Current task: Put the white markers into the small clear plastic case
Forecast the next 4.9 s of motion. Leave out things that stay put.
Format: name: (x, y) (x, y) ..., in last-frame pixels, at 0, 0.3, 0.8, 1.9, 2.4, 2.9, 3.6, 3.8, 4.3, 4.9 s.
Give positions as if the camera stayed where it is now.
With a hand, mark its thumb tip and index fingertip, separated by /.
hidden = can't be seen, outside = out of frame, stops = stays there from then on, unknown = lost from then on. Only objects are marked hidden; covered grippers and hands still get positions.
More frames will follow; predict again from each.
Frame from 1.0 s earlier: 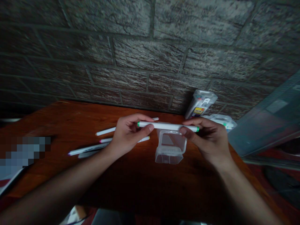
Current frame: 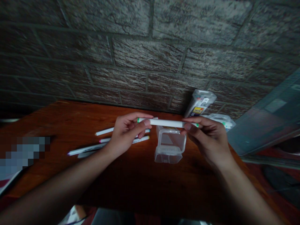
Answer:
left hand: (150, 122)/(152, 117) (149, 120)/(152, 116) (145, 117)/(151, 113) (140, 117)/(150, 111) (143, 116)/(151, 112) (152, 122)/(154, 117) (155, 126)/(155, 121) (152, 123)/(153, 118) (156, 126)/(154, 123) (157, 127)/(154, 123)
right hand: (184, 125)/(183, 119) (186, 122)/(183, 119) (191, 120)/(183, 116) (194, 119)/(184, 116) (192, 118)/(184, 114) (181, 126)/(184, 119) stops

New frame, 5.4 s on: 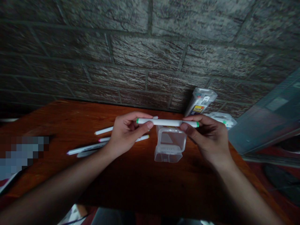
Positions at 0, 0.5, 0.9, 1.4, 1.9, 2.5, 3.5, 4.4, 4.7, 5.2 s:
left hand: (156, 124)/(154, 120) (148, 118)/(150, 113) (145, 115)/(150, 110) (142, 116)/(151, 110) (141, 117)/(151, 112) (147, 118)/(152, 113) (150, 121)/(152, 116) (151, 122)/(152, 118) (157, 125)/(153, 122) (151, 123)/(152, 117)
right hand: (179, 125)/(182, 119) (188, 119)/(183, 115) (193, 117)/(185, 113) (196, 118)/(186, 112) (197, 119)/(186, 112) (190, 118)/(185, 112) (184, 122)/(183, 118) (183, 124)/(183, 119) (178, 127)/(182, 121) (184, 123)/(185, 118)

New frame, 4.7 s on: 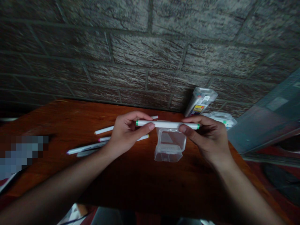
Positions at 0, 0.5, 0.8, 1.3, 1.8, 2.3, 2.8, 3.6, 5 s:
white marker with green ends: (168, 125) (169, 122) (170, 121) (169, 117) (169, 116) (169, 116) (169, 116) (170, 117) (170, 123)
left hand: (157, 125)/(153, 122) (151, 122)/(153, 117) (148, 119)/(150, 115) (146, 115)/(150, 110) (144, 113)/(149, 109) (143, 113)/(149, 110) (142, 114)/(149, 109) (144, 112)/(149, 110) (156, 126)/(150, 122)
right hand: (179, 127)/(182, 121) (185, 122)/(185, 117) (187, 121)/(188, 118) (193, 117)/(189, 114) (197, 116)/(189, 111) (199, 115)/(190, 114) (199, 117)/(190, 113) (199, 113)/(189, 113) (182, 124)/(188, 120)

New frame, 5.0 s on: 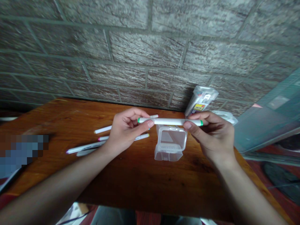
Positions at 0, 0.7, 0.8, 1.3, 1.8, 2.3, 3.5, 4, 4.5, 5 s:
left hand: (156, 125)/(150, 121) (155, 123)/(149, 119) (157, 125)/(148, 120) (156, 124)/(148, 120) (157, 125)/(150, 121) (157, 125)/(154, 121) (154, 123)/(153, 120) (150, 120)/(153, 115) (145, 114)/(151, 111) (142, 114)/(150, 110)
right hand: (182, 123)/(189, 119) (182, 123)/(187, 120) (181, 124)/(187, 120) (181, 124)/(187, 121) (182, 123)/(188, 121) (181, 124)/(187, 121) (181, 124)/(186, 122) (185, 122)/(187, 120) (191, 116)/(186, 114) (195, 115)/(186, 112)

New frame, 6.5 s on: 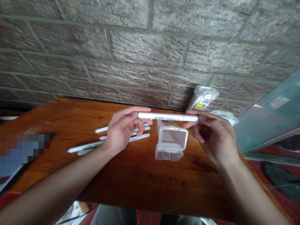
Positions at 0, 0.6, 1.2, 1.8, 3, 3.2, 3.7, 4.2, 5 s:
left hand: (141, 113)/(150, 111) (140, 112)/(150, 110) (142, 113)/(151, 111) (148, 116)/(152, 111) (158, 124)/(153, 120) (156, 122)/(153, 119) (153, 121)/(153, 117) (156, 123)/(153, 119) (154, 121)/(154, 118)
right hand: (198, 115)/(188, 112) (198, 113)/(187, 111) (198, 112)/(188, 111) (199, 112)/(189, 112) (181, 123)/(187, 119) (182, 123)/(187, 119) (183, 123)/(188, 118) (182, 123)/(187, 118) (185, 122)/(188, 118)

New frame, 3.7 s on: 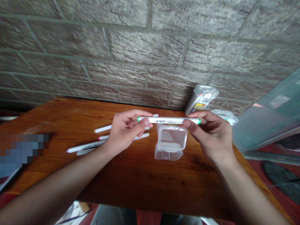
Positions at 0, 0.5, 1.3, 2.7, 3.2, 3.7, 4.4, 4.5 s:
left hand: (153, 120)/(153, 117) (156, 123)/(153, 119) (153, 121)/(153, 117) (155, 123)/(152, 118) (147, 116)/(151, 112) (145, 115)/(152, 111) (143, 114)/(151, 110) (142, 114)/(151, 110)
right hand: (182, 122)/(187, 118) (182, 123)/(187, 118) (184, 121)/(187, 118) (180, 124)/(186, 119) (190, 116)/(187, 114) (193, 113)/(189, 111) (196, 113)/(189, 111) (196, 113)/(189, 112)

